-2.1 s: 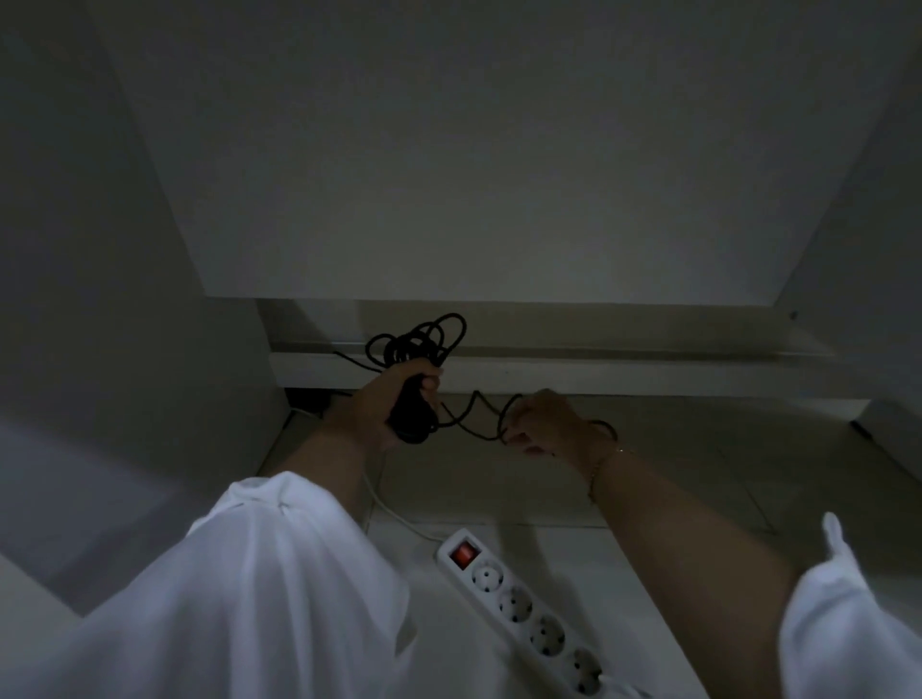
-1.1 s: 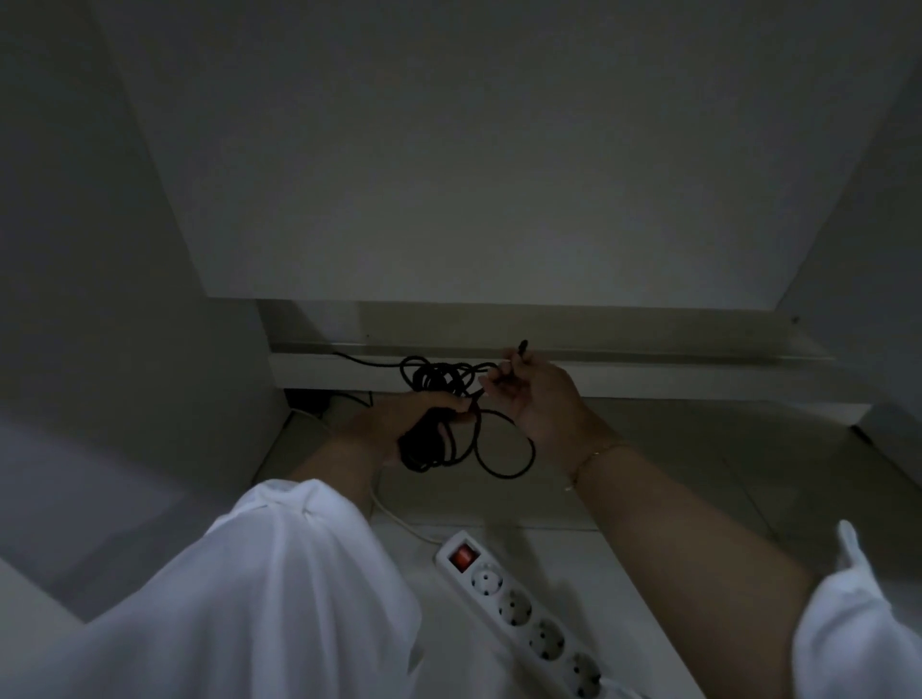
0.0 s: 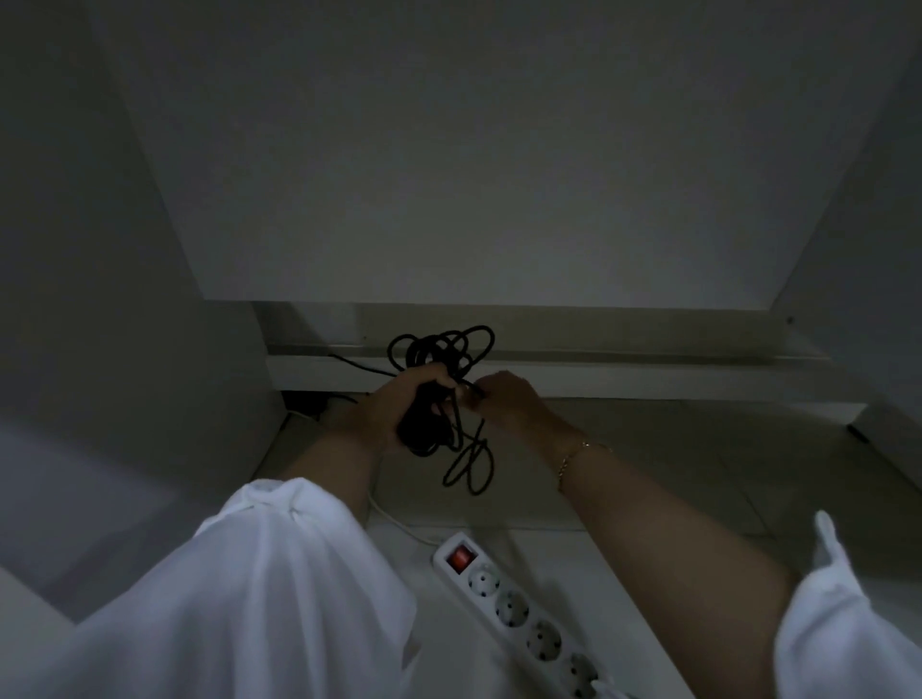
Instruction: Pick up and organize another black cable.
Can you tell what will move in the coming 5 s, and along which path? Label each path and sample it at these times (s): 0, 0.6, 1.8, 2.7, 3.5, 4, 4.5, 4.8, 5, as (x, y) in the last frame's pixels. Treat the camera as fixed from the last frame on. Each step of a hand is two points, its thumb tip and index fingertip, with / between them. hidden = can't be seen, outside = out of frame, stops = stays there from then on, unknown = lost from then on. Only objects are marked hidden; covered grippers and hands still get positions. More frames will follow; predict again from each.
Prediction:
black cable bundle: (434, 391) (433, 416) (435, 381) (413, 362) (431, 401) (448, 403) (462, 395) (440, 387) (431, 380)
left hand: (450, 383)/(456, 398) (469, 410)/(459, 422) (465, 360)/(458, 385) (444, 336)/(433, 349) (479, 400)/(463, 402) (480, 372)/(492, 395) (497, 382)/(503, 394) (469, 382)/(462, 388) (455, 370)/(450, 382)
right hand: (462, 390)/(481, 415) (482, 346)/(479, 364) (463, 368)/(460, 391) (460, 421)/(464, 397) (508, 367)/(502, 370) (509, 350)/(494, 346) (516, 345)/(505, 319) (490, 385)/(483, 371) (489, 408)/(486, 396)

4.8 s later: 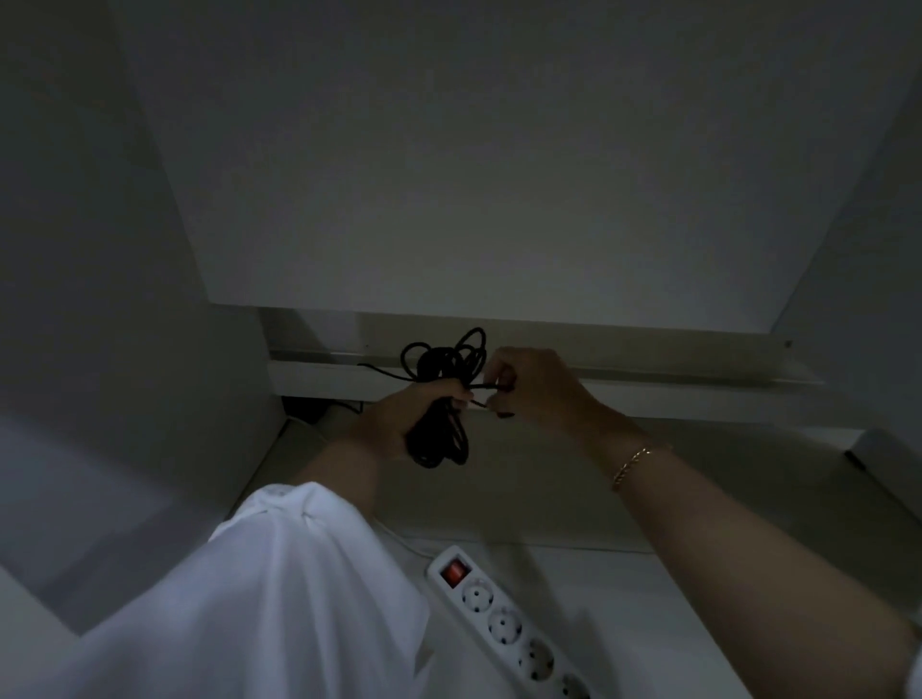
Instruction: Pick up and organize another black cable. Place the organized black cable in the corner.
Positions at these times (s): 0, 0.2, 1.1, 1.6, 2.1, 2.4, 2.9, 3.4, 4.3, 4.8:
black cable bundle: (441, 399) (432, 392) (446, 395) (442, 394) (402, 391) (377, 420) (366, 437) (375, 442) (333, 428) (276, 436)
left hand: (469, 394)/(463, 401) (456, 383)/(451, 394) (468, 376)/(469, 396) (460, 369)/(485, 392) (419, 365)/(418, 380) (391, 391)/(382, 409) (378, 405)/(375, 421) (390, 415)/(409, 424) (357, 411)/(335, 421) (300, 421)/(286, 429)
right hand: (491, 399)/(484, 384) (489, 422)/(486, 410) (477, 380)/(466, 381) (472, 387)/(453, 374) (453, 413)/(450, 414) (442, 444)/(437, 436) (403, 408)/(396, 399) (399, 429)/(382, 442) (390, 393)/(364, 365) (333, 401)/(334, 395)

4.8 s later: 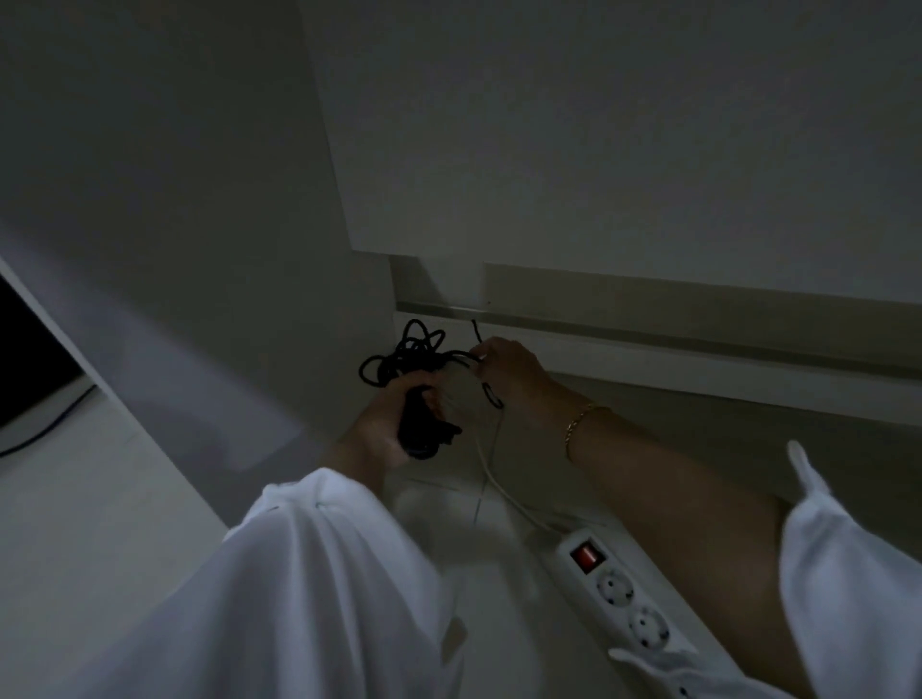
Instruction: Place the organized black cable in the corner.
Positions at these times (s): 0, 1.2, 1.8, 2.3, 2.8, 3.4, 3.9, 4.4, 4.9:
black cable bundle: (415, 392) hidden hidden (349, 525) (353, 474) (390, 431) (393, 377) (437, 364) (432, 367)
thin white cable tie: hidden hidden hidden hidden (427, 460) (479, 424) (488, 408) stops
right hand: (471, 361)/(469, 355) (386, 543)/(389, 537) (383, 591)/(390, 589) (379, 566)/(386, 547) (416, 447)/(414, 446) (480, 373)/(467, 378) (469, 355)/(475, 352) (454, 356)/(459, 357) (479, 342)/(473, 347)

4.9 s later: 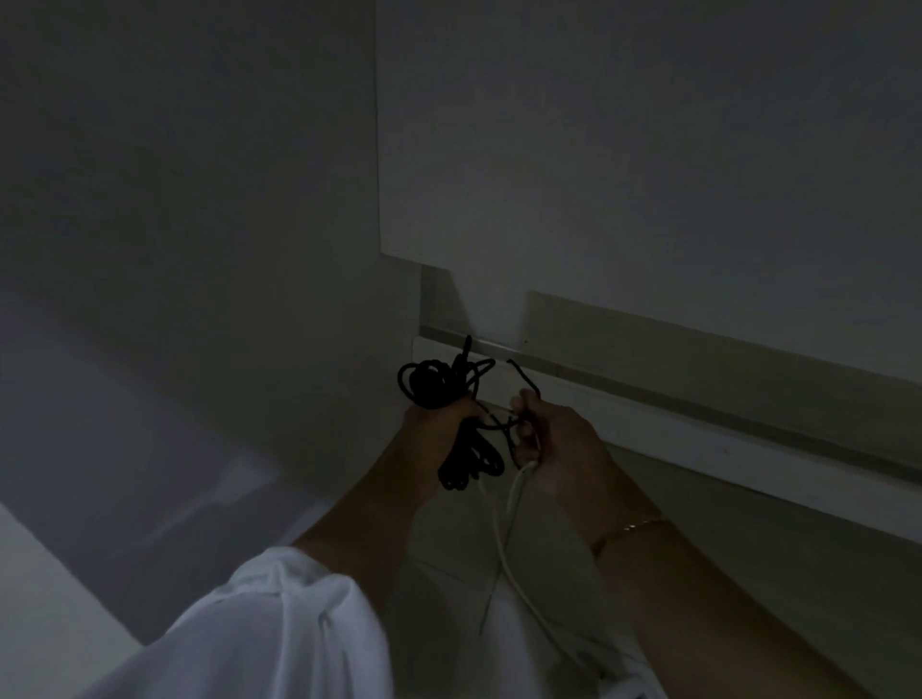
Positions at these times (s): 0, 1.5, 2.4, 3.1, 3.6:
black cable bundle: (458, 415) (499, 417) (479, 410) (472, 406) (484, 409)
thin white cable tie: (521, 476) (552, 408) hidden (505, 430) (516, 439)
left hand: (477, 410)/(477, 408) (506, 401)/(505, 425) (495, 394)/(504, 398) (467, 404)/(490, 399) (498, 405)/(498, 414)
right hand: (521, 393)/(515, 398) (554, 395)/(555, 353) (527, 468)/(541, 488) (497, 489)/(494, 484) (510, 382)/(510, 411)

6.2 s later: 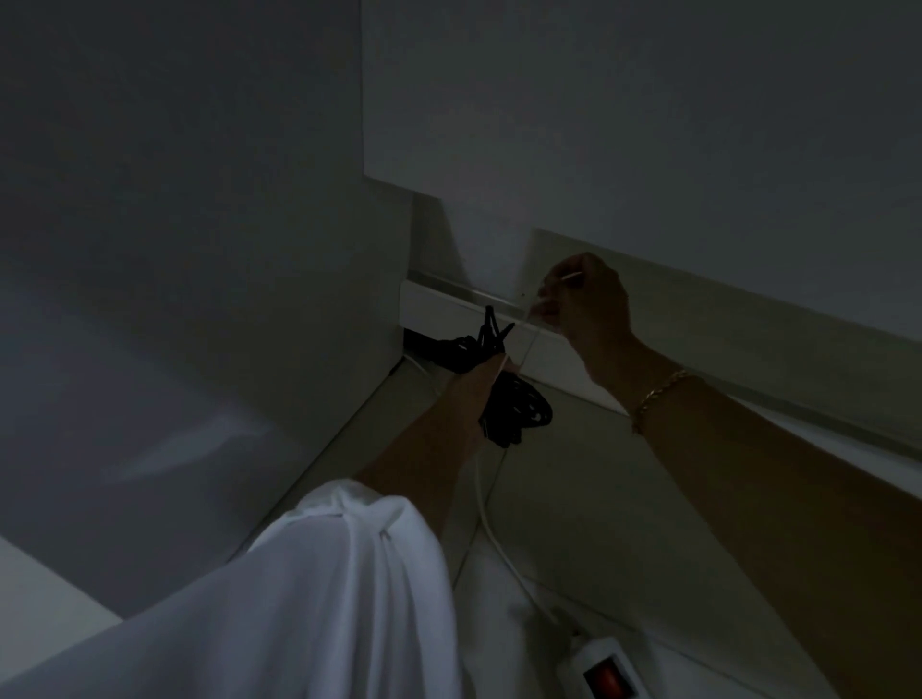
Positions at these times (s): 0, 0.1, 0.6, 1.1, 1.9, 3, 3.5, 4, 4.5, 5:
black cable bundle: (498, 379) (503, 375) (498, 359) (493, 353) (489, 358) (495, 356) (498, 361) stops
thin white cable tie: (524, 334) (527, 333) (530, 340) (524, 342) (516, 374) (521, 361) (520, 373) (524, 364) (531, 358) (526, 356)
left hand: (501, 356)/(511, 372) (506, 351)/(517, 368) (510, 341)/(519, 350) (507, 336)/(517, 343) (513, 351)/(510, 345) (517, 343)/(513, 346) (522, 348)/(516, 350) (526, 347)/(524, 350) stops
right hand: (552, 286)/(550, 283) (546, 285)/(537, 278) (540, 337)/(536, 329) (548, 341)/(524, 322) (523, 342)/(516, 337) (535, 332)/(526, 333) (530, 337)/(526, 340) (535, 336)/(531, 341) (606, 329)/(593, 327) (532, 330)/(531, 315)

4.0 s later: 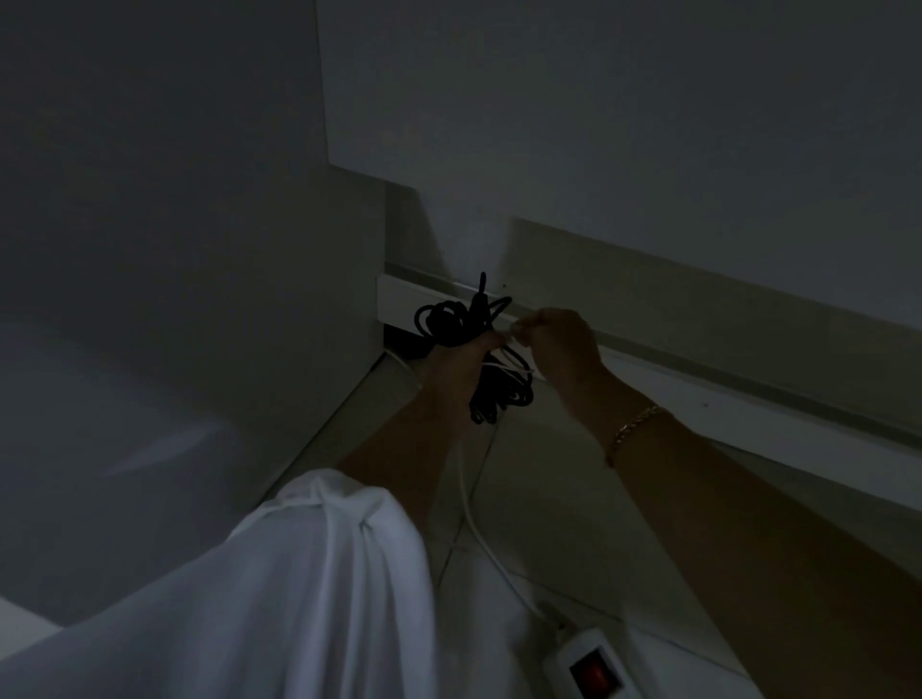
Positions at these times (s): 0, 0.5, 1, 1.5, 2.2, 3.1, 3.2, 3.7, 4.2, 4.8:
black cable bundle: (478, 352) (476, 354) (479, 355) (468, 352) (474, 353) (482, 346) (482, 344) (487, 340) (494, 337) (503, 332)
thin white cable tie: (504, 356) (510, 350) (505, 348) (493, 349) (493, 344) (506, 327) (505, 325) (505, 332) (522, 330) (522, 330)
left hand: (505, 339)/(503, 342) (503, 343)/(505, 345) (504, 345)/(503, 344) (486, 340)/(482, 345) (498, 324)/(507, 335) (498, 326)/(466, 319) (500, 325)/(480, 313) (495, 333)/(507, 327) (511, 338)/(510, 328) (517, 330)/(519, 320)
right hand: (514, 327)/(511, 333) (586, 318)/(572, 316) (510, 322)/(509, 306) (526, 330)/(521, 333) (506, 336)/(508, 337) (511, 329)/(500, 345) (509, 330)/(501, 347) (508, 334)/(504, 342) (520, 327)/(516, 335) (545, 325)/(531, 351)

